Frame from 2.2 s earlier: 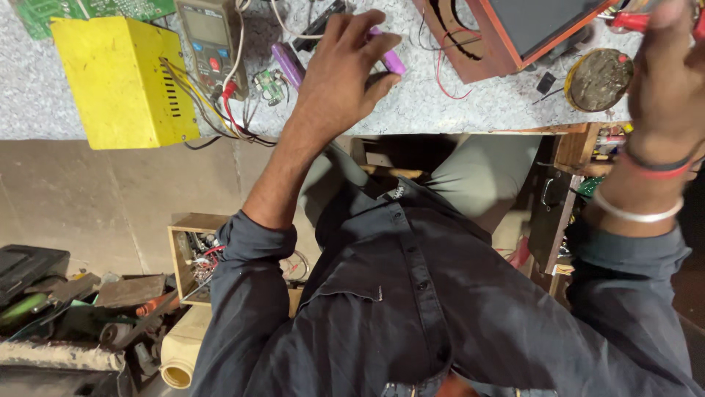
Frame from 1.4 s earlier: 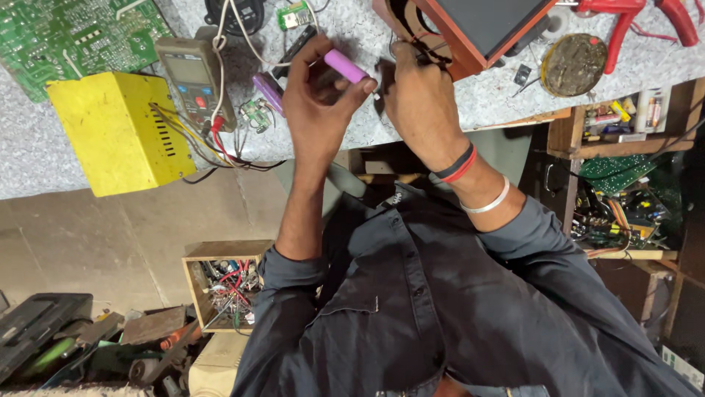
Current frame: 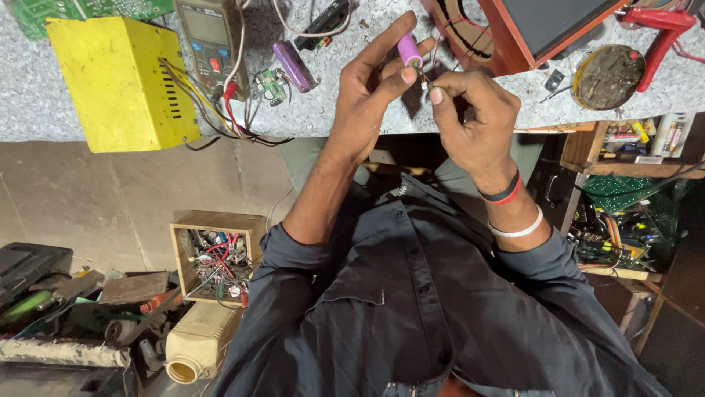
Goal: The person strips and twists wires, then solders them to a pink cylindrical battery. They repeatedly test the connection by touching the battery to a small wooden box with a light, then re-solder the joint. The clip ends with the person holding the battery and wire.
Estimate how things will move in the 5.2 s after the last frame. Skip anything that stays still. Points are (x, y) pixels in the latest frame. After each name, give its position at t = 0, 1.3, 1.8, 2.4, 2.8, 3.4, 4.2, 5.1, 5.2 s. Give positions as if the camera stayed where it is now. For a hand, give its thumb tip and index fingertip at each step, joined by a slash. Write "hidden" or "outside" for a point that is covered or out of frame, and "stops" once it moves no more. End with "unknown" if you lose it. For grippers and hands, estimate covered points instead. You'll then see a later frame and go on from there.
pink cylindrical battery: (410, 51) (410, 64) (414, 67) (417, 77) (417, 79) (417, 80) (401, 97) (398, 131) (401, 135)
thin black wire: (427, 81) (432, 92) (437, 98) (437, 108) (438, 110) (437, 115) (434, 134) (420, 159) hidden
thin red wire: (436, 42) (436, 42) (436, 42) (436, 42) (436, 42) (436, 42) (436, 42) (487, 145) (490, 145)
left hand: (412, 77)/(406, 19) (419, 97)/(399, 28) (425, 103)/(404, 35) (425, 113)/(405, 39) (426, 115)/(405, 44) (425, 116)/(407, 44) (412, 126)/(396, 57) (402, 158)/(405, 93) (402, 159)/(408, 96)
right hand: (433, 89)/(441, 88) (426, 106)/(434, 105) (435, 115)/(442, 113) (433, 126)/(442, 122) (435, 127)/(441, 124) (435, 125)/(443, 124) (458, 125)/(461, 108) (464, 145)/(463, 138) (466, 144)/(466, 135)

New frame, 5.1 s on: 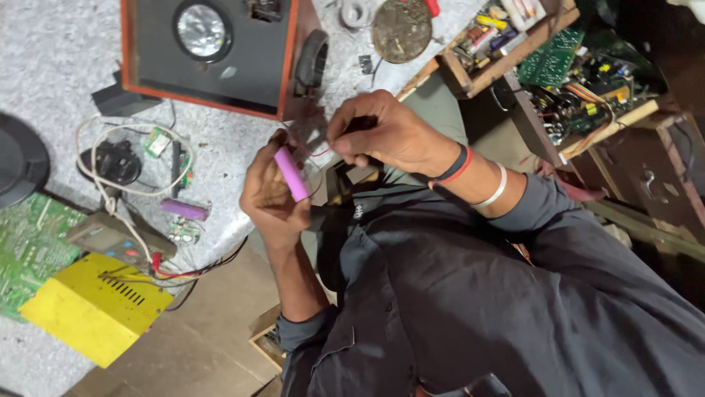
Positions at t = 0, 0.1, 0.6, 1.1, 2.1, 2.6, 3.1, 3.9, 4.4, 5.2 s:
pink cylindrical battery: (291, 173) (297, 173) (317, 176) (319, 176) (315, 178) (298, 175) (307, 158) (318, 155) (315, 152) (259, 127)
thin red wire: (319, 152) (321, 150) (271, 140) (261, 146) (262, 141) (283, 164) (288, 147) (288, 147) (283, 143) (246, 119)
red-handled soldering iron: hidden hidden hidden hidden hidden hidden hidden (343, 76) (361, 20) outside
left hand: (308, 191)/(275, 142) (314, 189)/(278, 143) (334, 191)/(285, 143) (332, 192)/(291, 144) (334, 188)/(287, 150) (320, 183)/(267, 150) (326, 163)/(280, 133) (334, 164)/(294, 131) (329, 160)/(289, 127) (288, 143)/(251, 111)
right hand: (340, 146)/(336, 141) (341, 144)/(334, 138) (321, 150)/(327, 142) (319, 142)/(313, 140) (325, 139)/(340, 117) unknown

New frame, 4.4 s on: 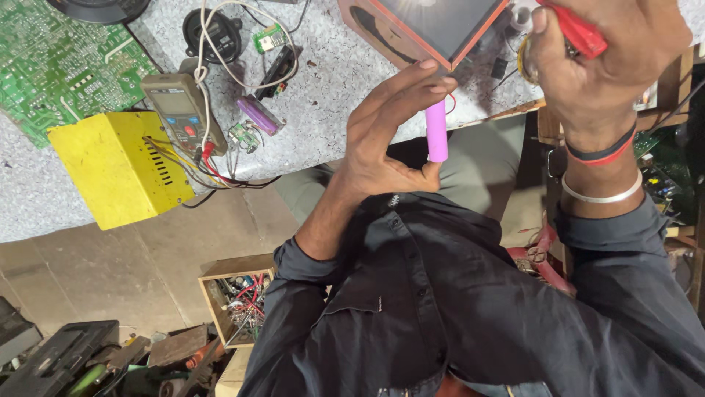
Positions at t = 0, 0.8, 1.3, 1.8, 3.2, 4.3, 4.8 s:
pink cylindrical battery: (436, 130) (378, 83) (394, 78) (396, 77) (394, 75) (394, 73) (403, 73)
thin red wire: (454, 104) (392, 67) hidden hidden hidden hidden hidden
red-handled soldering iron: (577, 31) outside outside stops
left hand: (436, 145)/(438, 95) (391, 111)/(385, 64) (405, 106)/(401, 55) (409, 106)/(403, 56) (409, 104)/(401, 52) (408, 103)/(399, 50) (413, 99)/(410, 48)
right hand: (542, 41)/(553, 17) outside outside outside outside outside outside

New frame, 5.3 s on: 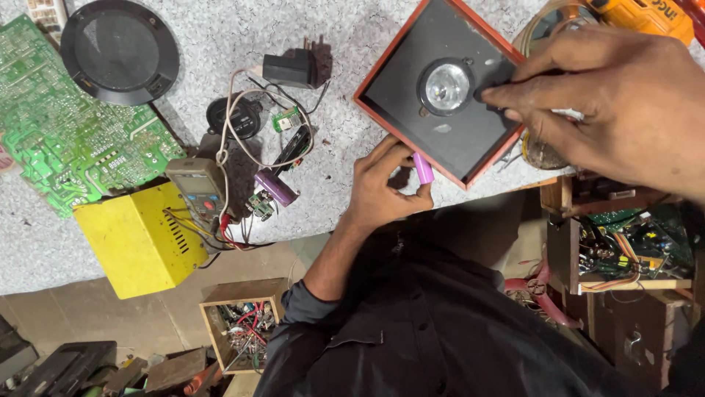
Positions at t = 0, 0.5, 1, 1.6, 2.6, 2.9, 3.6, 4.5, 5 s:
left hand: (426, 180)/(421, 149) (426, 180)/(419, 152) (423, 179)/(418, 149) (424, 180)/(418, 150) (422, 177)/(418, 141) (421, 177)/(418, 139) (423, 178)/(419, 139) (423, 179)/(416, 134) (426, 182)/(413, 131)
right hand: (523, 121)/(494, 96) (506, 117)/(500, 91) (516, 115)/(498, 88) (509, 113)/(498, 91) (509, 111)/(498, 84) (514, 112)/(502, 86) (515, 111)/(500, 87) (514, 112)/(499, 85) (505, 107)/(500, 89)

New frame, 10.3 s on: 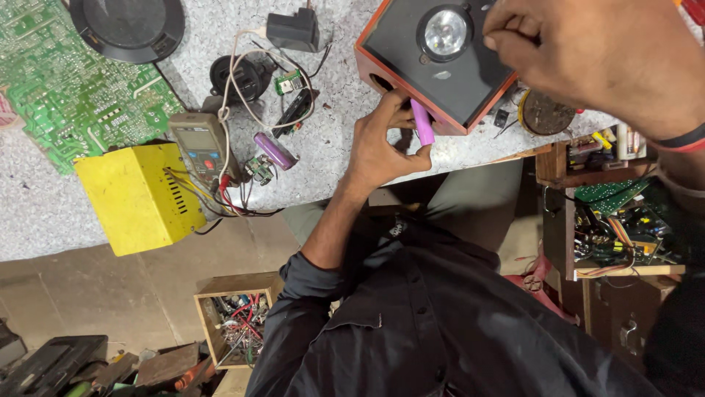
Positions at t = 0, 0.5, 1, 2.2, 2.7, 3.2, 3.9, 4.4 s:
small black switch: hidden (496, 46) hidden (538, 50) (523, 72) (524, 73) (496, 25) (492, 30)
right hand: (510, 49)/(514, 35) (488, 49)/(484, 24) unknown

